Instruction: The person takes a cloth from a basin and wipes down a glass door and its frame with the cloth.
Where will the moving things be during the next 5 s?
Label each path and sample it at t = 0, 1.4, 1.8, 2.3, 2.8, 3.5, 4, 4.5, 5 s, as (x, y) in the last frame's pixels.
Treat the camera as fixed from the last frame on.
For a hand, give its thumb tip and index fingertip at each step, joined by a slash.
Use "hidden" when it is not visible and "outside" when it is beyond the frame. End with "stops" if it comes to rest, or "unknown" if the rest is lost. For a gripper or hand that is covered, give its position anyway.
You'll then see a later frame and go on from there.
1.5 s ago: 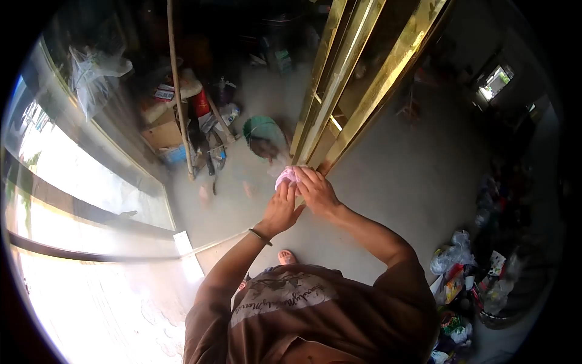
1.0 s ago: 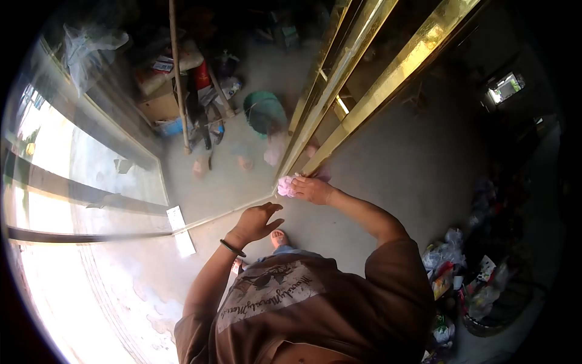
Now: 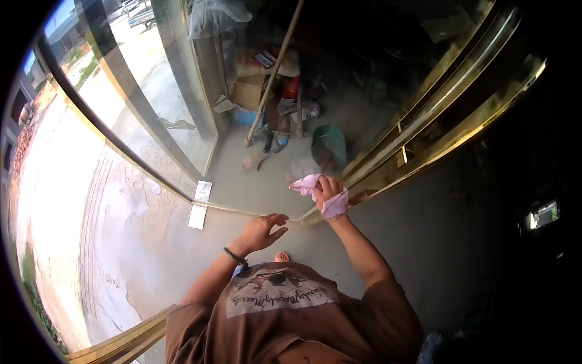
pink cloth: (318, 191) (48, 51) (135, 152) (68, 84) (164, 166) (117, 141) (175, 180) (169, 178) (188, 192)

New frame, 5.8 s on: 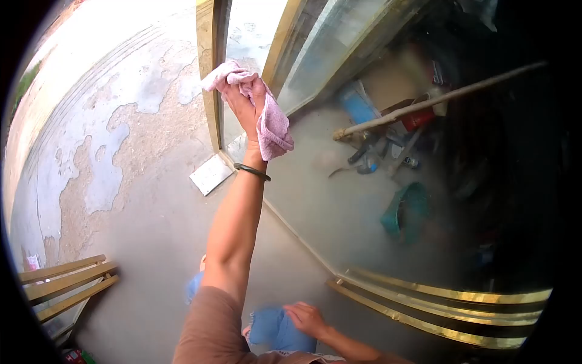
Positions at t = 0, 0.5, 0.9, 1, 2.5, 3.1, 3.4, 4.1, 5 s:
pink cloth: (259, 105) (404, 245) (443, 271) (450, 301) (392, 277) (283, 177) (287, 185) (311, 168) (228, 144)
left hand: (260, 79)/(249, 70) (399, 252)/(406, 247) (441, 279)/(452, 274) (441, 304)/(451, 305) (384, 278)/(387, 280) (309, 197)/(294, 186) (313, 196)/(291, 184) (322, 196)/(323, 179) (260, 148)/(247, 134)
right hand: (289, 311)/(286, 306) (381, 318)/(381, 316) (443, 330)/(456, 342) (439, 324)/(451, 334) (401, 323)/(418, 326) (306, 232)/(300, 217) (305, 232)/(297, 218) (301, 221)/(308, 204) (243, 180)/(237, 163)

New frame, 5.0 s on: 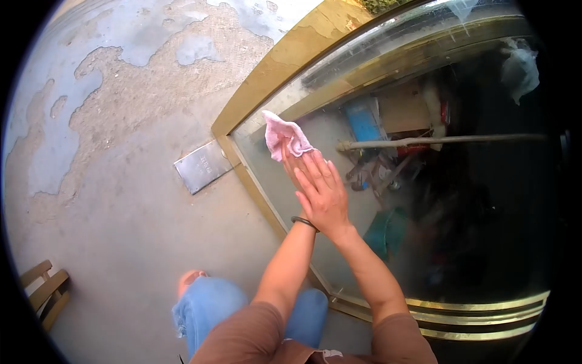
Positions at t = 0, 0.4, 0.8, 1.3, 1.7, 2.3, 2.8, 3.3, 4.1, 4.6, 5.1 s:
pink cloth: (286, 137) (336, 85) (260, 130) (261, 121) (246, 132) (267, 167) (337, 266) (329, 261) (339, 264) (409, 284) (329, 253)
left hand: (336, 157)/(324, 133) (389, 119)/(377, 84) unknown
right hand: (300, 194)/(300, 170) (340, 163)/(353, 134) (264, 161)/(258, 148) (264, 156)/(262, 140) (233, 151)/(235, 133) (254, 184)/(255, 168) (328, 273)/(333, 261) (352, 297)/(354, 286) (351, 287)/(355, 275) (409, 293)/(417, 280) (322, 265)/(317, 253)

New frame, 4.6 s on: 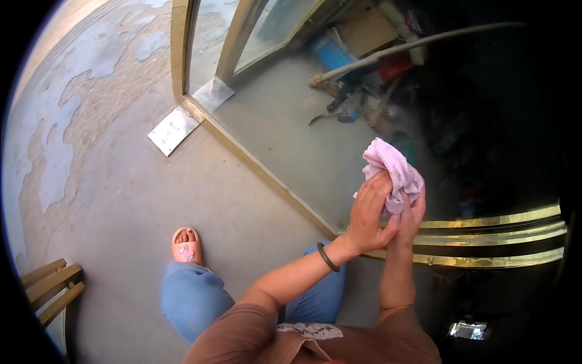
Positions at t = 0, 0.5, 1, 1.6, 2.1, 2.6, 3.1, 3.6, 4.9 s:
pink cloth: (392, 173) (301, 172) (286, 154) (320, 177) (373, 140) (392, 203) (337, 212) (256, 125) (232, 119)
left hand: (394, 212)/(391, 175) (306, 168)/(289, 166) (297, 160)/(277, 153) (336, 189)/(308, 171) (396, 178)/(370, 136) (403, 226)/(379, 194) (332, 204)/(341, 209) (255, 127)/(258, 125) (203, 133)/(233, 123)
right hand: (399, 189)/(407, 170) (299, 190)/(287, 175) (283, 162)/(271, 149) (316, 195)/(309, 179) (356, 164)/(357, 138) (383, 219)/(380, 206) (339, 231)/(330, 220) (255, 148)/(246, 131) (233, 140)/(234, 136)

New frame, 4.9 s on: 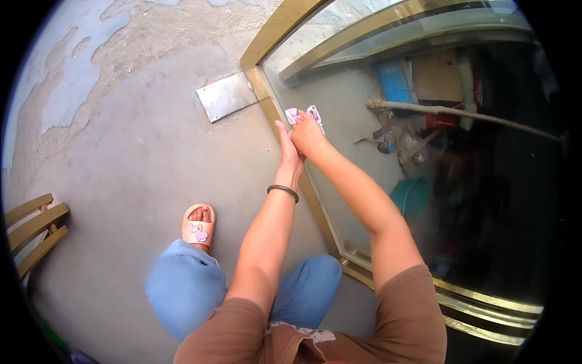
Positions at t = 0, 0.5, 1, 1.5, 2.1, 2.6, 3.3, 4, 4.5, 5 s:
pink cloth: (305, 118) (305, 127) (491, 120) (481, 176) (419, 215) (515, 290) (388, 273) (437, 295) hidden outside
left hand: (275, 122)/(305, 123) (299, 142)/(301, 138) (482, 200)/(482, 137) (461, 246)/(470, 195) (434, 264)/(411, 231) (420, 317)/(416, 312) outside outside unknown
right hand: (298, 140)/(298, 136) (299, 149)/(298, 146) (465, 117)/(476, 100) (462, 185)/(472, 166) (406, 231)/(409, 211) (507, 298)/(511, 288) (384, 288)/(383, 279) (428, 311)/(426, 305) unknown

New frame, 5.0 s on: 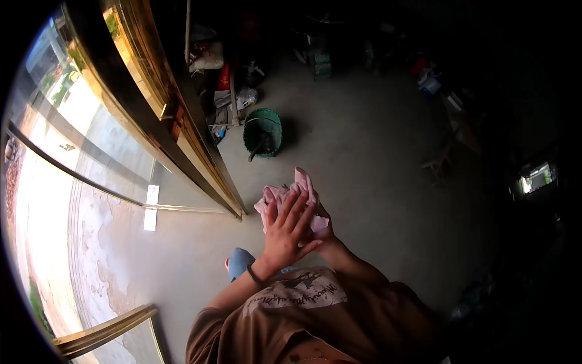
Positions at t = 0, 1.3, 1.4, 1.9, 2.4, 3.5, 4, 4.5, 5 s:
pink cloth: (291, 202) (244, 63) (227, 71) (107, 89) (48, 119) hidden hidden hidden hidden
left hand: (320, 239)/(312, 204) (241, 77)/(219, 74) (227, 95)/(208, 97) (199, 96)/(172, 159) (195, 52)/(213, 78) unknown
right hand: (316, 203)/(296, 192) (253, 62)/(243, 65) (235, 71)/(225, 75) (118, 110)/(95, 80) (47, 132)/(41, 131) unknown

